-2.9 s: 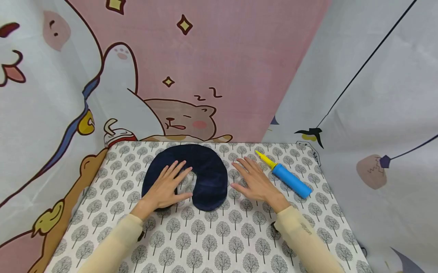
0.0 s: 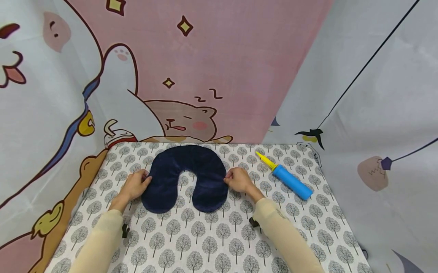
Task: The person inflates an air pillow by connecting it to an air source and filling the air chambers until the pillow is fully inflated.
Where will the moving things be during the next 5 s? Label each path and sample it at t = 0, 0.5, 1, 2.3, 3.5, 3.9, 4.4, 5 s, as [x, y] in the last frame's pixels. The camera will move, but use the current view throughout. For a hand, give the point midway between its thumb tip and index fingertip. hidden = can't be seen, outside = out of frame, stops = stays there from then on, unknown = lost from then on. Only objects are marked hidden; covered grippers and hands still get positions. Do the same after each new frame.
navy U-shaped inflatable neck pillow: [188, 161] [188, 161] [196, 164] [202, 165] [204, 166] [204, 167] [204, 167] [209, 171]
left hand: [154, 178] [157, 175] [169, 166] [183, 171] [198, 201] [196, 202] [193, 202] [188, 196]
right hand: [230, 180] [231, 181] [235, 195] [236, 185] [234, 169] [236, 171] [238, 172] [241, 180]

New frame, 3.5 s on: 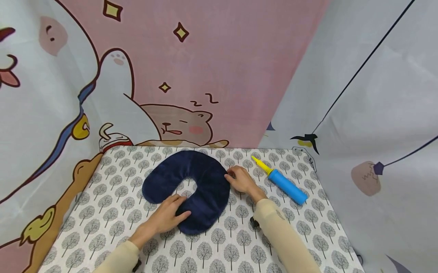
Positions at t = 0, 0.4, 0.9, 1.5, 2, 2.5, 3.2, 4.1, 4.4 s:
navy U-shaped inflatable neck pillow: [199, 170] [200, 170] [200, 171] [205, 175] [205, 180] stops
left hand: [193, 205] [191, 206] [188, 206] [183, 200] [173, 195] [172, 194] [211, 205] [209, 214] [208, 213]
right hand: [230, 173] [231, 175] [234, 176] [236, 184] [231, 198] [229, 202] [232, 203] [227, 206] [224, 206]

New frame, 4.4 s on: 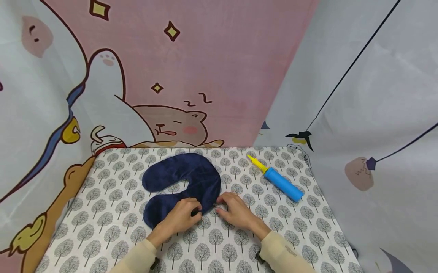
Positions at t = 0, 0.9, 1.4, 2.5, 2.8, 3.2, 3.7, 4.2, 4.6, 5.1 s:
navy U-shaped inflatable neck pillow: [201, 182] [201, 182] [201, 183] [202, 186] [204, 187] [204, 188] [205, 189] [206, 191] [208, 194] [209, 196]
left hand: [205, 213] [205, 214] [205, 215] [215, 210] [225, 203] [227, 205] [226, 207] [225, 210] [224, 216] [224, 220]
right hand: [221, 206] [220, 206] [225, 201] [234, 190] [235, 193] [236, 198] [236, 197] [238, 192] [240, 186] [241, 185]

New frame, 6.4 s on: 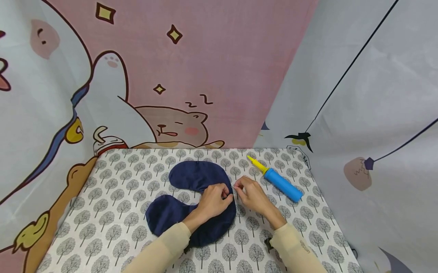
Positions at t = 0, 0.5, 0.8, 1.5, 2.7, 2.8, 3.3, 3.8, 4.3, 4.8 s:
left hand: [234, 196] [233, 199] [233, 199] [225, 194] [215, 188] [216, 189] [216, 190] [216, 191] [221, 196] [225, 203]
right hand: [240, 189] [241, 185] [241, 180] [240, 181] [230, 205] [230, 206] [226, 209] [226, 209] [226, 204] [228, 201]

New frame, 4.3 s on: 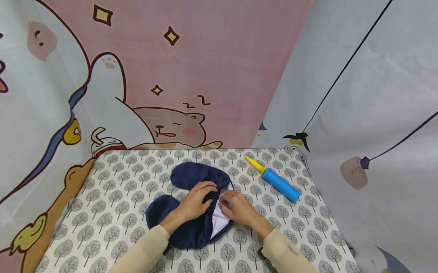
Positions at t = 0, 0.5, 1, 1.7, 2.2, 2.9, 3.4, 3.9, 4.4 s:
left hand: [219, 196] [223, 203] stops

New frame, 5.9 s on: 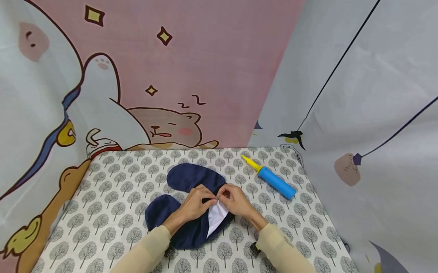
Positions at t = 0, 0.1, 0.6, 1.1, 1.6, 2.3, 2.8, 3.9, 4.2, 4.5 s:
blue hand pump with yellow nozzle: [271, 178] [271, 178] [271, 178] [271, 178] [271, 178] [271, 178] [272, 177] [264, 189] stops
left hand: [222, 201] [222, 201] [222, 202] [221, 202] [221, 203] [221, 202] [221, 202] [219, 190] stops
right hand: [222, 197] [222, 197] [223, 196] [224, 195] [238, 185] [276, 176] [276, 177] [267, 190] stops

